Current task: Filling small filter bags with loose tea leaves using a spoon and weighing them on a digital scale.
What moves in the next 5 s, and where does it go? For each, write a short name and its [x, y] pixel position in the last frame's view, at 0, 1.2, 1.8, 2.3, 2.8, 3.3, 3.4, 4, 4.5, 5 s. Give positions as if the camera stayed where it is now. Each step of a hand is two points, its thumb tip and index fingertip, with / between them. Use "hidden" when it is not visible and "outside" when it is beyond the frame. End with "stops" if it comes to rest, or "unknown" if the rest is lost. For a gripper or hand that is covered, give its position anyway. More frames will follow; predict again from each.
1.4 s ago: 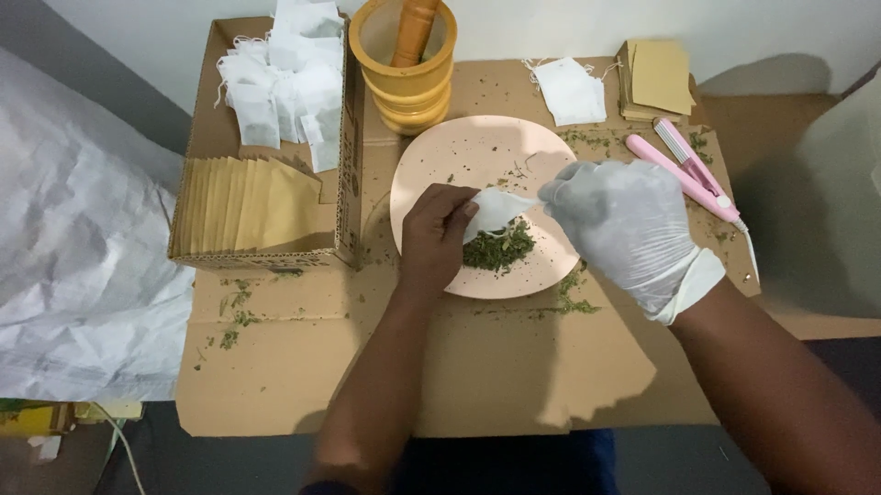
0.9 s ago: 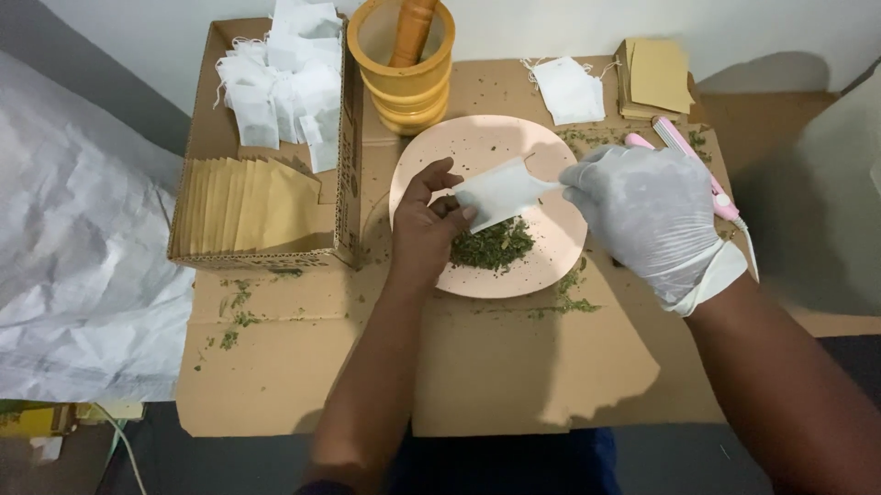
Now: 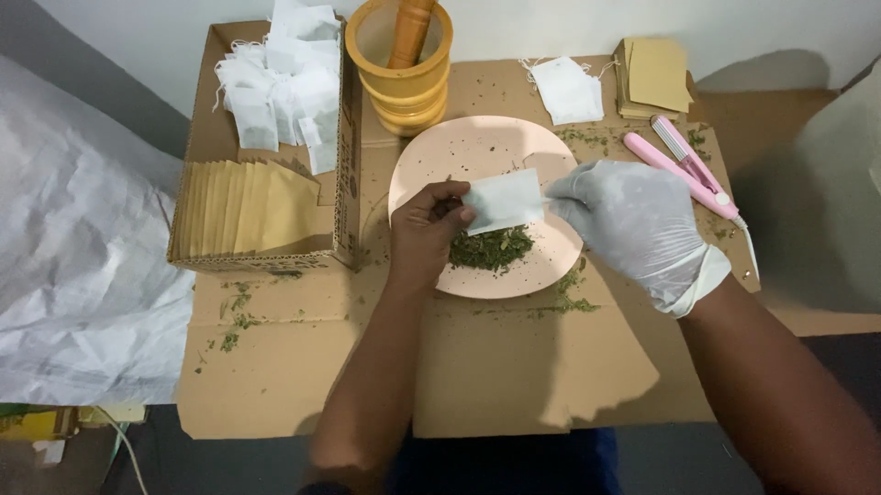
white filter bag: [502, 201] [502, 201] [490, 196] [465, 168] [456, 169] [486, 189] [490, 187] [479, 190] stops
white plastic spoon: [545, 201] [549, 207] [570, 201] [568, 198] [541, 209] [547, 211] [549, 212] [557, 215] stops
left hand: [473, 205]/[465, 189] [470, 207]/[464, 189] [462, 204]/[451, 183] [440, 192]/[420, 163] [460, 203]/[445, 174] [494, 218]/[489, 192] [495, 211]/[491, 191] [477, 200]/[471, 183] [468, 203]/[471, 195] [467, 206]/[467, 196]
right hand: [556, 207]/[543, 194] [554, 219]/[550, 202] [580, 212]/[577, 195] [588, 212]/[584, 198] [549, 214]/[556, 197] [517, 203]/[520, 193] [522, 198]/[525, 191] [595, 201]/[583, 190] [680, 218]/[646, 207] [664, 218]/[635, 214]

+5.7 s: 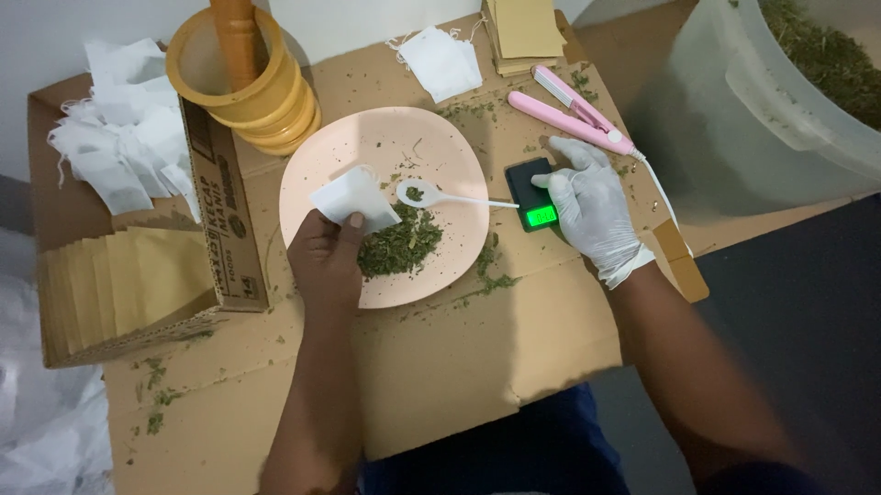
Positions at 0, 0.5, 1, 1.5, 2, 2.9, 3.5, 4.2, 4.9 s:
white filter bag: [355, 199] [354, 199] [354, 200] [355, 201] [371, 207] [402, 201] [398, 221] [387, 216] [376, 210]
left hand: [355, 217]/[353, 205] [350, 220]/[349, 212] [353, 216]/[351, 210] [355, 218]/[355, 208] [367, 218]/[365, 203] [387, 228]/[389, 216] [389, 230]/[389, 221] [379, 221]/[382, 221] [362, 218]/[366, 216]
right hand: [554, 173]/[532, 179] [560, 194]/[554, 148] [563, 200]/[547, 155] [560, 207]/[544, 163] [520, 189]/[514, 167] [436, 204]/[432, 170] [424, 194]/[422, 168] [408, 210]/[405, 202] [389, 284]/[386, 252]

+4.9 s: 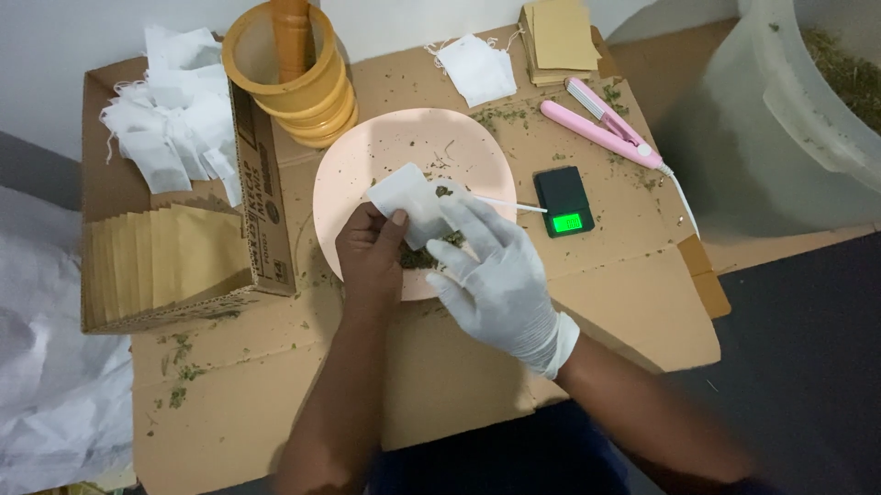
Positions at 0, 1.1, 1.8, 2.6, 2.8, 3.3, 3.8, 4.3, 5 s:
white filter bag: [409, 205] [519, 170] [571, 171] [561, 177] stops
left hand: [396, 211]/[400, 209] [412, 222]/[420, 209] [411, 221]/[419, 212] [409, 221]/[418, 212] stops
right hand: [426, 272]/[425, 241] [541, 176]/[540, 154] [589, 171]/[590, 153] [585, 171]/[588, 150] [600, 163]/[599, 148] [612, 164]/[607, 151] stops

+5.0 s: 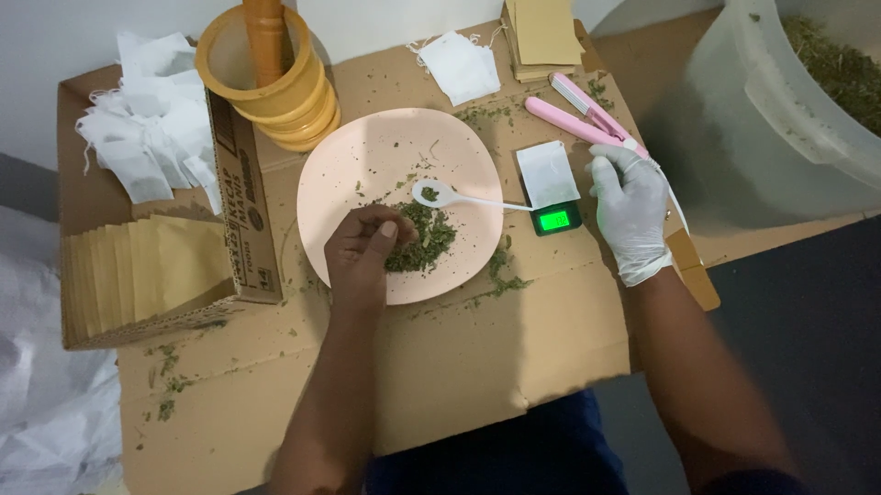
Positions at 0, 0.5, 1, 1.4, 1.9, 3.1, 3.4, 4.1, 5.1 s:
white filter bag: [546, 173] [546, 173] [547, 175] [551, 171] [465, 203] [401, 218] stops
left hand: [386, 223]/[397, 215] [387, 221]/[398, 214] [386, 223]/[394, 214] [388, 223]/[396, 214] [427, 242]/[415, 205] [394, 222]/[395, 212] [394, 221]/[393, 206] [392, 219]/[388, 199] [389, 221]/[390, 211]
right hand: [600, 161]/[593, 148] [584, 163]/[583, 146] [566, 143]/[565, 123] [559, 138]/[556, 103] [476, 193]/[485, 151] [571, 192]/[549, 181] [569, 192]/[548, 183] [571, 199]/[551, 175] [525, 245]/[511, 222]

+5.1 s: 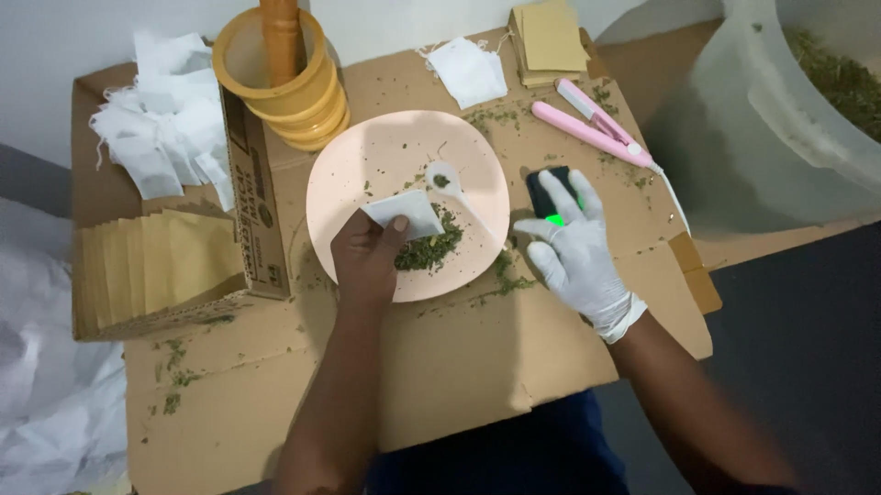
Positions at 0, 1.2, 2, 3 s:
white filter bag: [403, 216] [401, 215] [413, 220] [489, 188]
right hand: [530, 245]/[516, 223] [606, 202]/[576, 208] [539, 223]/[535, 204] [511, 191]/[512, 164]

